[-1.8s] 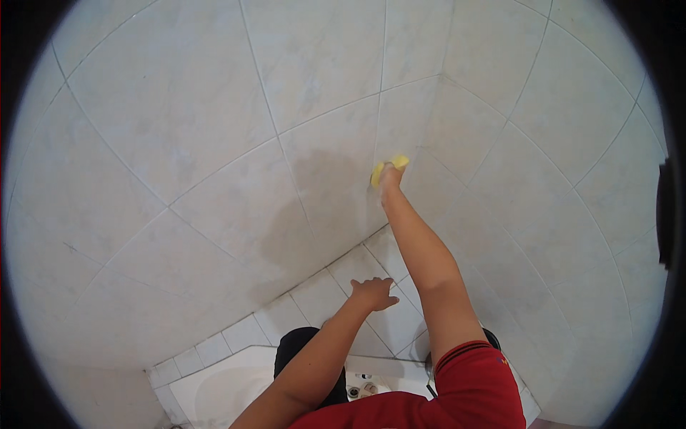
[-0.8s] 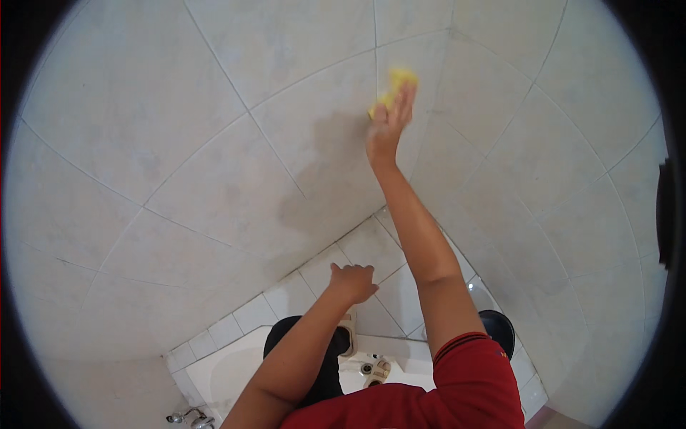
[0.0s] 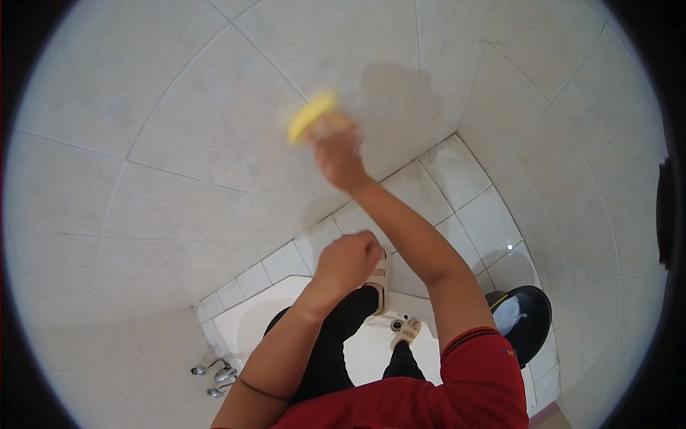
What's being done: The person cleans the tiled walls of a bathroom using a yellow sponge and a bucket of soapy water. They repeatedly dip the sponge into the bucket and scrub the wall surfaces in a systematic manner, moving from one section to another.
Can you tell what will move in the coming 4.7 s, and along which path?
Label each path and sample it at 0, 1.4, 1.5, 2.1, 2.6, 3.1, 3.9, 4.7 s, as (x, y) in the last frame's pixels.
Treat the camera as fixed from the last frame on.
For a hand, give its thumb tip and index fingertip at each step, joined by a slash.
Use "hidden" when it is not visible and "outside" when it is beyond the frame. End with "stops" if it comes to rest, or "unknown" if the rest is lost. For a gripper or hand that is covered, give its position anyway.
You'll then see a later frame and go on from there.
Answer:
yellow sponge: (312, 116) (381, 145) (407, 151) (460, 86) (433, 111) (403, 81) outside (501, 311)
left hand: (373, 250)/(373, 247) (399, 229)/(396, 214) (400, 231)/(399, 216) (407, 229)/(408, 215) (415, 233)/(415, 215) (410, 265)/(411, 245) (436, 264)/(440, 258) (439, 302)/(442, 279)
right hand: (323, 144)/(310, 129) (375, 154)/(395, 142) (397, 154)/(413, 147) (439, 95)/(461, 87) (443, 107)/(454, 103) (397, 102)/(405, 80) (268, 12)/outside (503, 308)/(509, 298)

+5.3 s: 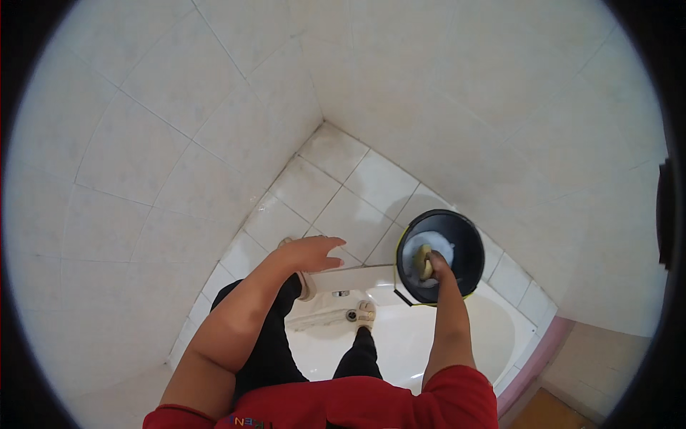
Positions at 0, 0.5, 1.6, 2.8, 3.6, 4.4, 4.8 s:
yellow sponge: (426, 262) (493, 270) hidden outside outside outside hidden
left hand: (343, 262)/(346, 241) (393, 217)/(394, 195) (412, 133)/(403, 119) (403, 123)/(393, 112) (413, 136)/(402, 124) (423, 144)/(413, 129) (423, 148)/(413, 131)
right hand: (430, 259)/(427, 253) (507, 268)/(498, 258) unknown

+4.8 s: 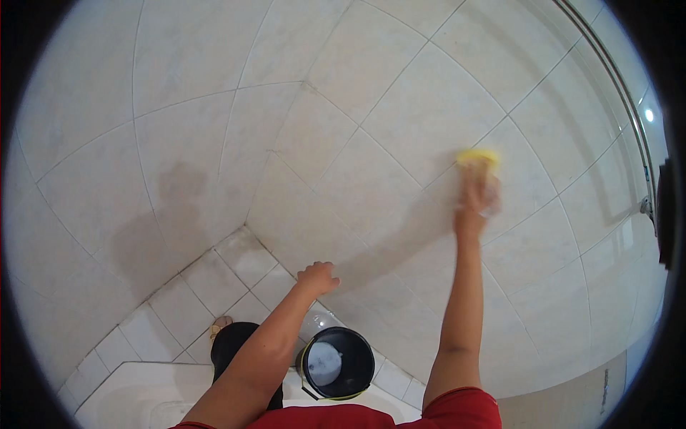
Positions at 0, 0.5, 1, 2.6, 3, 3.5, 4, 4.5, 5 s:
yellow sponge: (477, 160) (421, 214) (356, 214) (489, 139) (563, 296) (462, 253) (412, 233) (334, 362) (374, 341)
left hand: (338, 284)/(330, 267) (334, 289)/(327, 272) (337, 296)/(331, 279) (315, 281)/(309, 266) (309, 286)/(302, 271) (321, 303)/(313, 288) (323, 305)/(314, 289) (307, 318)/(302, 301) (301, 357)/(298, 340)
right hand: (472, 194)/(470, 165) (423, 232)/(421, 212) (370, 232)/(359, 219) (509, 175)/(505, 149) (554, 287)/(568, 291) (455, 276)/(457, 260) (406, 260)/(407, 244) (332, 357)/(328, 352) (290, 368)/(300, 359)

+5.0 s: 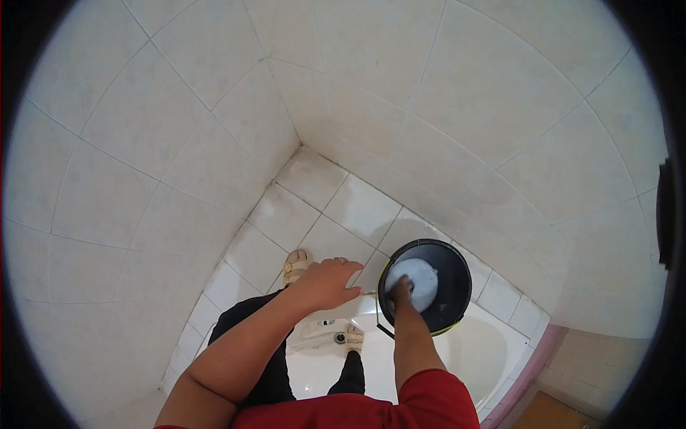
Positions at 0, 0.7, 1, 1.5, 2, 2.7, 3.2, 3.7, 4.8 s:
yellow sponge: (468, 260) (589, 149) (417, 114) outside outside (285, 39) (311, 116) (336, 134) (422, 187)
left hand: (360, 291)/(360, 267) (399, 271)/(396, 245) (402, 266)/(396, 245) (389, 238)/(382, 219) (372, 215)/(368, 204) (339, 208)/(341, 203) (321, 214)/(318, 214) (320, 215)/(311, 214) (361, 258)/(347, 251)
right hand: (388, 291)/(401, 278) (576, 162)/(600, 143) (434, 144)/(421, 124) outside (343, 0)/outside (303, 61)/(287, 49) (320, 134)/(313, 124) (343, 146)/(336, 136) (427, 198)/(421, 186)

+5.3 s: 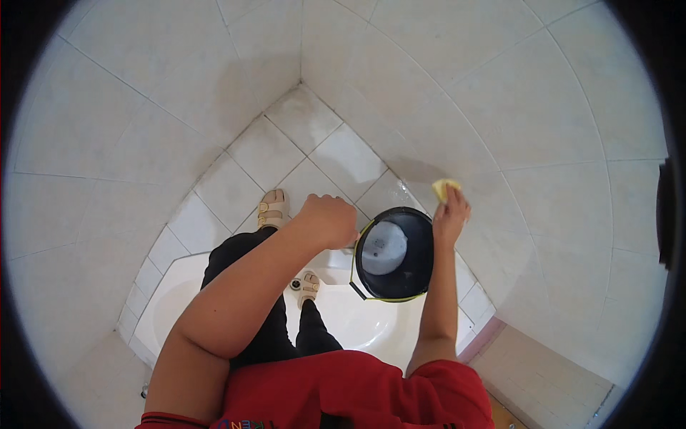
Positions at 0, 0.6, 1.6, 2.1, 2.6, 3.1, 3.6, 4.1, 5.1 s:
yellow sponge: (446, 190) hidden (542, 155) (500, 197) (418, 260) (381, 240) (367, 240) (362, 246) (522, 358)
left hand: (353, 238)/(337, 227) (341, 268)/(335, 247) (365, 216)/(360, 190) (365, 199)/(368, 171) (163, 270)/(155, 257) (247, 325)/(243, 315) (236, 343)/(232, 334) (234, 355)/(231, 348) (259, 334)/(255, 322)
right hand: (444, 205)/(445, 187) (361, 243)/(372, 234) (528, 178)/(544, 162) (499, 210)/(507, 195) (419, 257)/(418, 246) (374, 244)/(383, 233) (371, 253)/(378, 242) (356, 256)/(366, 244) (528, 361)/(528, 352)

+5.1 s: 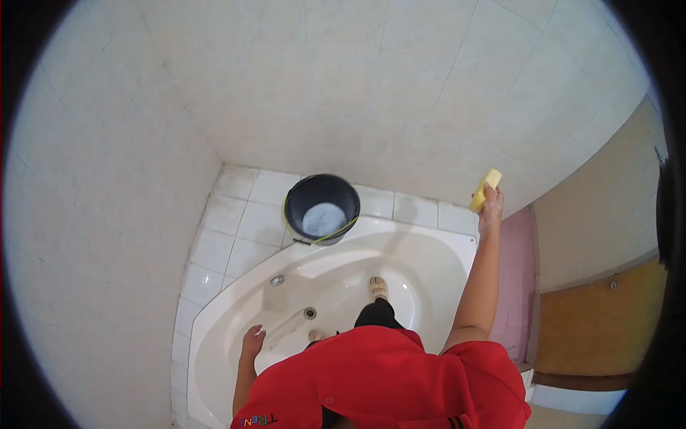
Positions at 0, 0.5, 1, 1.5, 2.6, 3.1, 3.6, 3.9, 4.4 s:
yellow sponge: (486, 190) (522, 47) outside outside (465, 55) (552, 100) (542, 44) (594, 48) (615, 108)
left hand: (264, 332)/(260, 326) (321, 268)/(315, 263) (313, 253)/(307, 249) (307, 249)/(302, 244) (350, 213)/(345, 206) (343, 227)/(337, 221) (390, 158)/(386, 140) (463, 51)/(471, 26) (510, 38)/(520, 18)
right hand: (487, 182)/(490, 183) (510, 53)/(524, 44) outside outside (469, 75)/(463, 59) (541, 104)/(553, 94) (544, 60)/(548, 45) (576, 42)/(586, 37) (604, 102)/(615, 102)

